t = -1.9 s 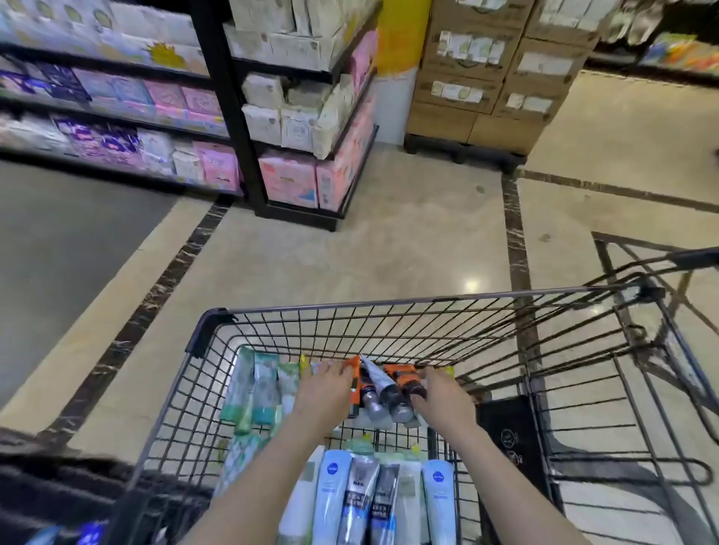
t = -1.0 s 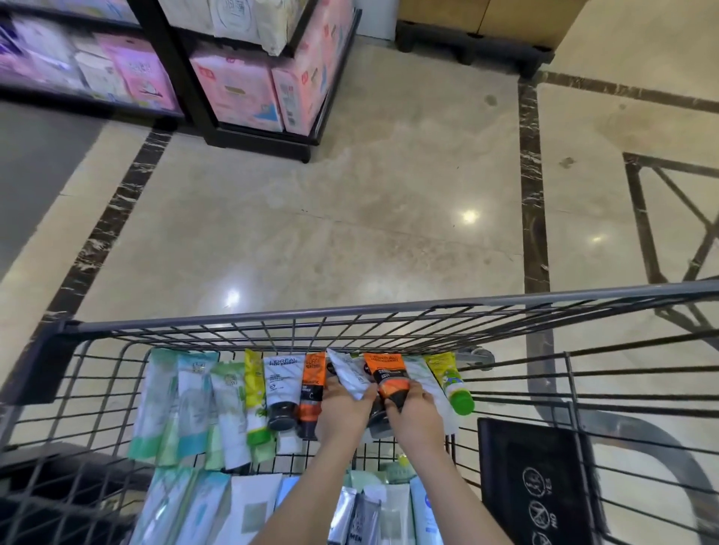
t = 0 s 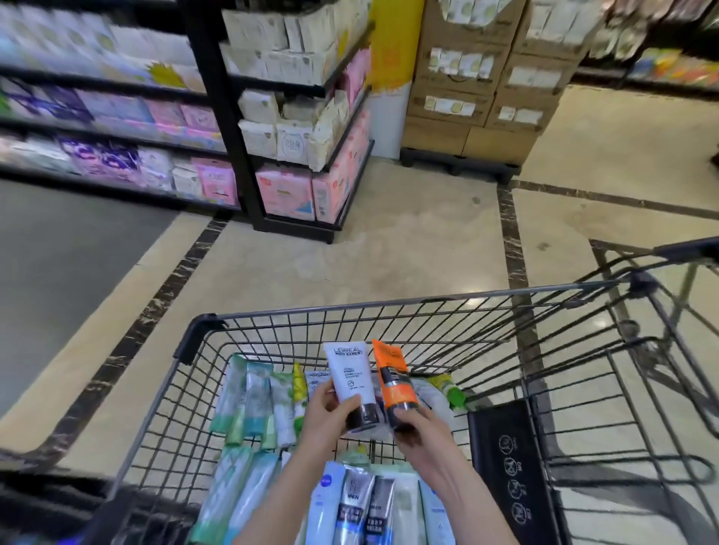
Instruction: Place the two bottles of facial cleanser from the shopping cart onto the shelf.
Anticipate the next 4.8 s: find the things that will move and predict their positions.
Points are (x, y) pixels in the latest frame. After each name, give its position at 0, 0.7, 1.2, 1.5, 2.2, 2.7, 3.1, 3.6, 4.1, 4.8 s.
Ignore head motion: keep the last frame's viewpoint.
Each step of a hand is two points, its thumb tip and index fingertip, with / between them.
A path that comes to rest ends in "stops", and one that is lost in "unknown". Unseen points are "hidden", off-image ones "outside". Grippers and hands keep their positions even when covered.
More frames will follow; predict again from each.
pale blue-white L'Oreal tube: (352, 382) (70, 371) hidden hidden hidden hidden hidden hidden hidden hidden
orange L'Oreal tube: (394, 382) (162, 379) hidden hidden hidden hidden hidden hidden hidden hidden
left hand: (358, 398)/(344, 383) (67, 457)/(13, 394) unknown
right hand: (390, 418)/(391, 403) (161, 456)/(214, 366) unknown

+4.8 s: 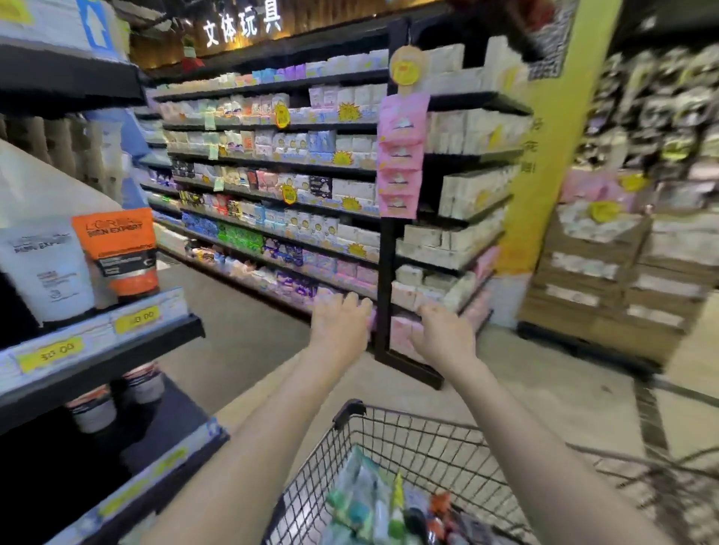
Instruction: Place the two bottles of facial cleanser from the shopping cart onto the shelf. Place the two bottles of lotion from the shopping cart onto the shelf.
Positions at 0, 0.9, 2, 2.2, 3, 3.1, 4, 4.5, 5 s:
white tube with light green top and white cap: hidden (532, 527) outside outside (499, 486) (494, 478) (371, 327) (45, 324) outside
yellow tube with green cap: hidden (550, 529) outside outside (540, 514) (536, 501) (456, 346) (265, 290) (23, 271)
left hand: (363, 322)/(360, 304) (504, 495)/(511, 481) outside outside (499, 508)/(496, 502) (493, 498)/(491, 487) (389, 380)/(381, 337) (128, 363)/(82, 337) outside
right hand: (415, 324)/(421, 312) (577, 531)/(589, 533) outside outside (531, 528)/(526, 515) (523, 518)/(520, 503) (437, 374)/(450, 355) (241, 341)/(250, 311) outside/(3, 280)

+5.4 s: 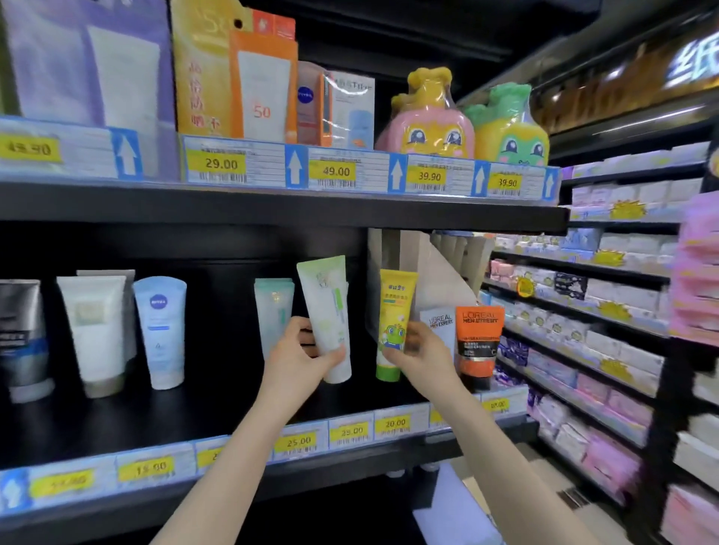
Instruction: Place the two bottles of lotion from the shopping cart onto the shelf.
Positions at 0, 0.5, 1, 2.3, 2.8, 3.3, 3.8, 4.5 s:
white tube with light green top and white cap: (328, 317) (321, 324) (320, 326) (321, 332) (341, 336) (337, 341) (338, 341) (333, 345)
yellow tube with green cap: (394, 324) (378, 333) (379, 338) (385, 336) stops
left hand: (347, 346)/(324, 323) (342, 353)/(322, 333) (342, 356)/(322, 334) (339, 362)/(321, 339) (349, 369)/(332, 340) (345, 370)/(327, 342) (343, 372)/(321, 340) (410, 447)/(413, 425)
right hand: (382, 346)/(392, 327) (371, 360)/(385, 341) (377, 363)/(391, 347) (373, 365)/(388, 343) (376, 431)/(374, 409) (379, 442)/(373, 408) (381, 442)/(374, 409) (506, 455)/(511, 432)

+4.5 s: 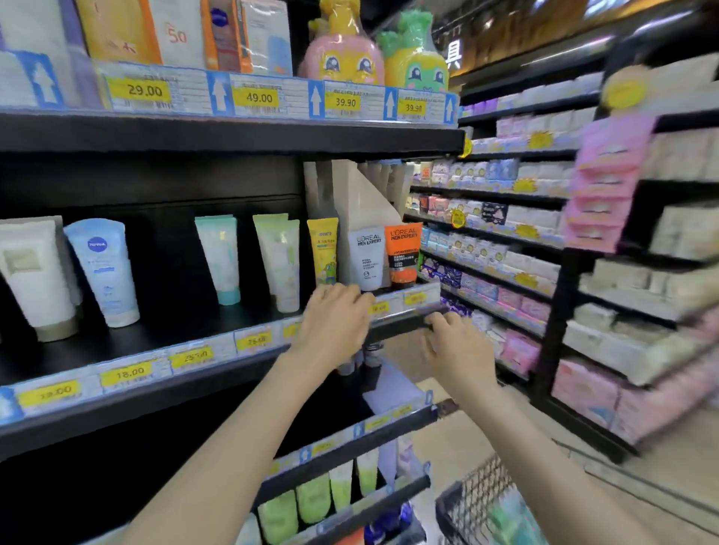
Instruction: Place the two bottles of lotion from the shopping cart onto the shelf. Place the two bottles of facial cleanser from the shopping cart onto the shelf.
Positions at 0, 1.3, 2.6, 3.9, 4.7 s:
mint tube with green cap: hidden hidden outside (558, 416) (322, 301)
pale blue tube with teal cap: hidden hidden outside (612, 442) (405, 330)
left hand: (353, 336)/(354, 318) (644, 543)/(649, 536) outside (569, 430)/(560, 418) (341, 310)/(321, 301)
right hand: (424, 329)/(429, 315) outside outside (609, 453)/(612, 444) (407, 339)/(404, 325)

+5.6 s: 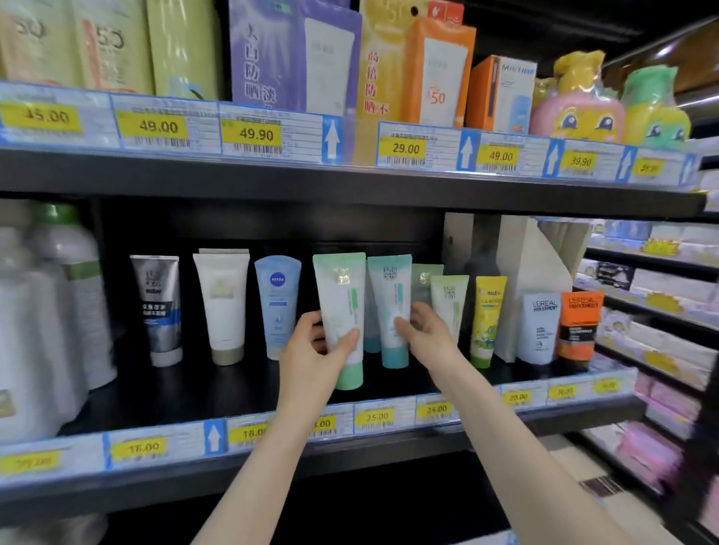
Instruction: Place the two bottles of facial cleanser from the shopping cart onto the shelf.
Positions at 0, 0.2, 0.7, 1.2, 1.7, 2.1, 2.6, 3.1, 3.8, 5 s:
pale blue tube with teal cap: (392, 309) (387, 315) (388, 320) stops
left hand: (356, 327)/(336, 311) (355, 326)/(336, 311) (355, 327)/(338, 312) (354, 328)/(337, 314) (355, 330)/(337, 317) (354, 335)/(335, 323) (355, 334)/(336, 320) (348, 339)/(331, 325) (367, 327)/(349, 316) outside
right hand: (395, 316)/(396, 303) (389, 324)/(392, 310) (390, 329)/(395, 315) (387, 337)/(402, 323) (380, 341)/(397, 323) (389, 341)/(408, 325) (405, 355)/(415, 330) (404, 359)/(415, 334) (443, 357)/(447, 336) outside

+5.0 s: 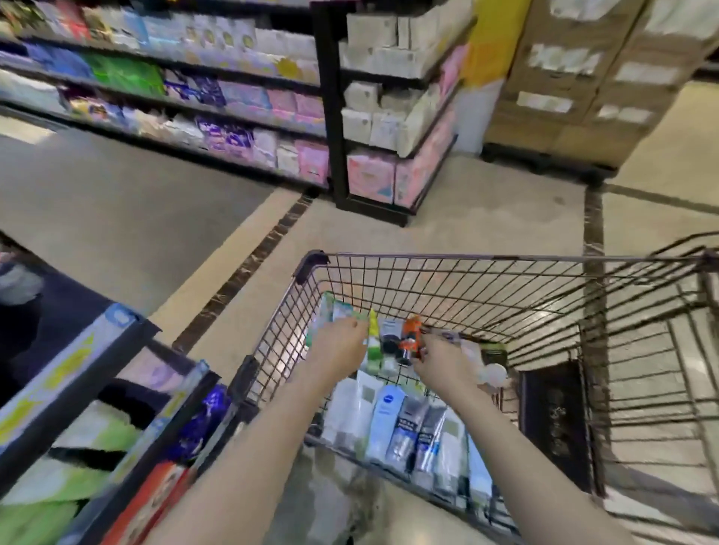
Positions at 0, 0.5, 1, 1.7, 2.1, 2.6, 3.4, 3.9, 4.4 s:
white tube with gold cap: (359, 412) (359, 412) (359, 412) (362, 404) (367, 351) (354, 297) hidden hidden hidden
light blue Nivea tube: (384, 423) (384, 423) (384, 423) (385, 413) (401, 349) (418, 283) hidden hidden hidden
left hand: (361, 336)/(363, 320) (347, 391)/(344, 380) (365, 414)/(347, 406) (364, 408)/(350, 400) (372, 361)/(361, 345) (365, 312)/(343, 288) unknown
right hand: (413, 352)/(421, 347) (393, 406)/(401, 406) (382, 419)/(391, 421) (379, 416)/(389, 410) (395, 359)/(401, 351) (416, 292)/(419, 274) unknown

